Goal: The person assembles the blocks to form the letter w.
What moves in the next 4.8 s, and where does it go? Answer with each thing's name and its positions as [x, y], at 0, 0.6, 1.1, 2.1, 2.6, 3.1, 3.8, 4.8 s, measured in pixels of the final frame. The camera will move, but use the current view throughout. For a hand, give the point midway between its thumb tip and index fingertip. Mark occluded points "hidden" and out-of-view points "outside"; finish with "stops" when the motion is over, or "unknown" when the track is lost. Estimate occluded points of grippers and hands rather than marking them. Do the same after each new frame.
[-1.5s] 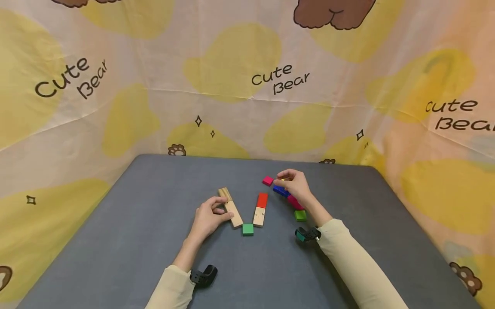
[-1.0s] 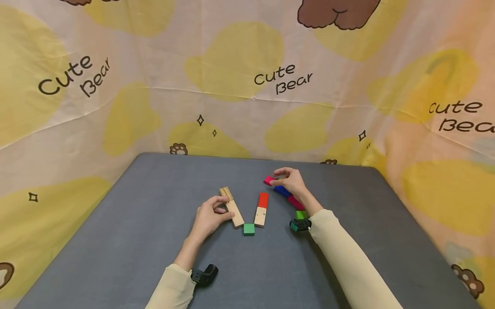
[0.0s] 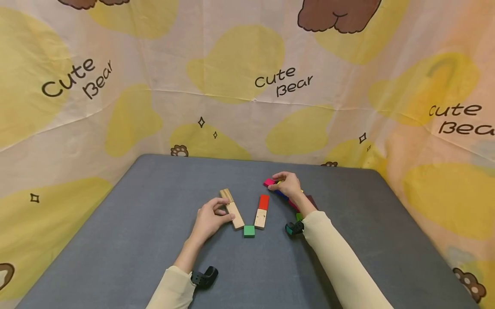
small pink square block: [269, 182] [269, 183] [271, 188] [274, 193] stops
right hand: [268, 183] [268, 184] [270, 187] stops

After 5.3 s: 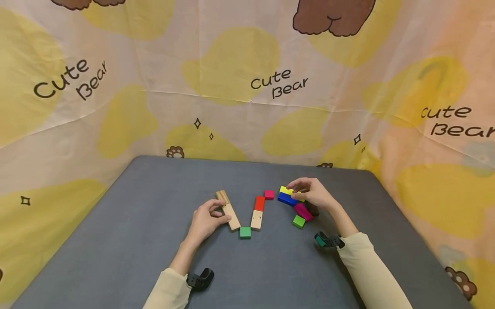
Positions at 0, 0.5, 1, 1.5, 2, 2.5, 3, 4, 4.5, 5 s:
right hand: [287, 192] [289, 197] [289, 198] [285, 202] [285, 205] [286, 206] [285, 205] [281, 204] stops

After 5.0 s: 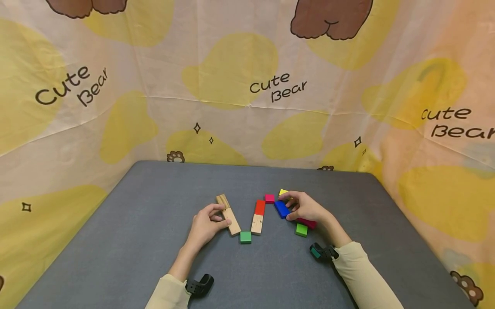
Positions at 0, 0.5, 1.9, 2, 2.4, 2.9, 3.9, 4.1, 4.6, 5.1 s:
magenta rectangular block: [307, 223] [307, 223] [307, 223] [305, 219] [305, 220] [303, 223] [302, 225] [300, 226] [293, 228] [292, 226]
lime green square block: [302, 230] [302, 230] [302, 230] [302, 230] [302, 230] [302, 230] [294, 232] [293, 232] [285, 234] [285, 233]
right hand: [280, 208] [280, 209] [304, 212] [307, 215] [307, 220] [302, 224] [302, 225] [300, 226] [292, 228] [291, 226]

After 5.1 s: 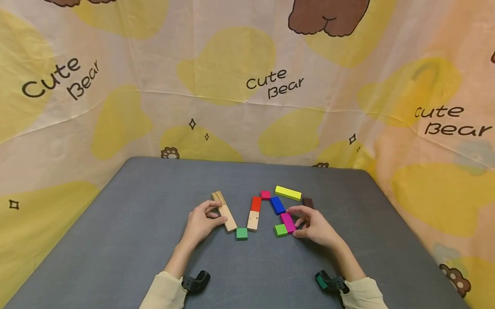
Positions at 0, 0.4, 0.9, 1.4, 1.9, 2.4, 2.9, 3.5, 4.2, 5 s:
lime green square block: [281, 230] [280, 231] [280, 231] [280, 231] [280, 231] [280, 231] [280, 231] [280, 231] [281, 236] [296, 232]
right hand: [287, 223] [288, 222] [287, 222] [287, 221] [287, 223] [287, 224] [283, 229] [278, 233] [277, 236] [292, 231]

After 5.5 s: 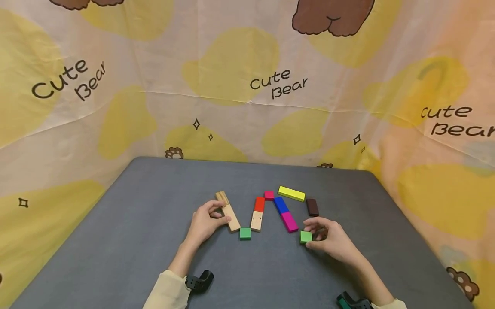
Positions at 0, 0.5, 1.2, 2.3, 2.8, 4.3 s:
right hand: [302, 236] [300, 235] [299, 234] [309, 203] [300, 196] [287, 197]

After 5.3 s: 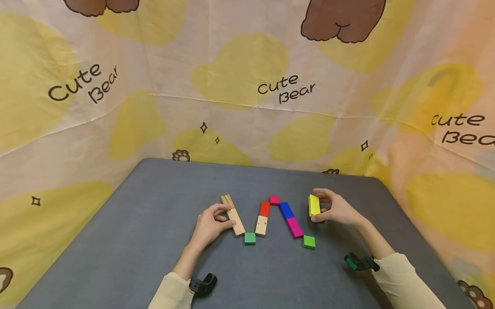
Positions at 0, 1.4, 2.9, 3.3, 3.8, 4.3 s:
long yellow block: [314, 206] [320, 226] stops
dark brown block: [317, 212] [317, 212] [317, 206] [321, 203] [325, 205] [325, 206]
right hand: [310, 205] [317, 226] [312, 204] [316, 200] [323, 203] [323, 204]

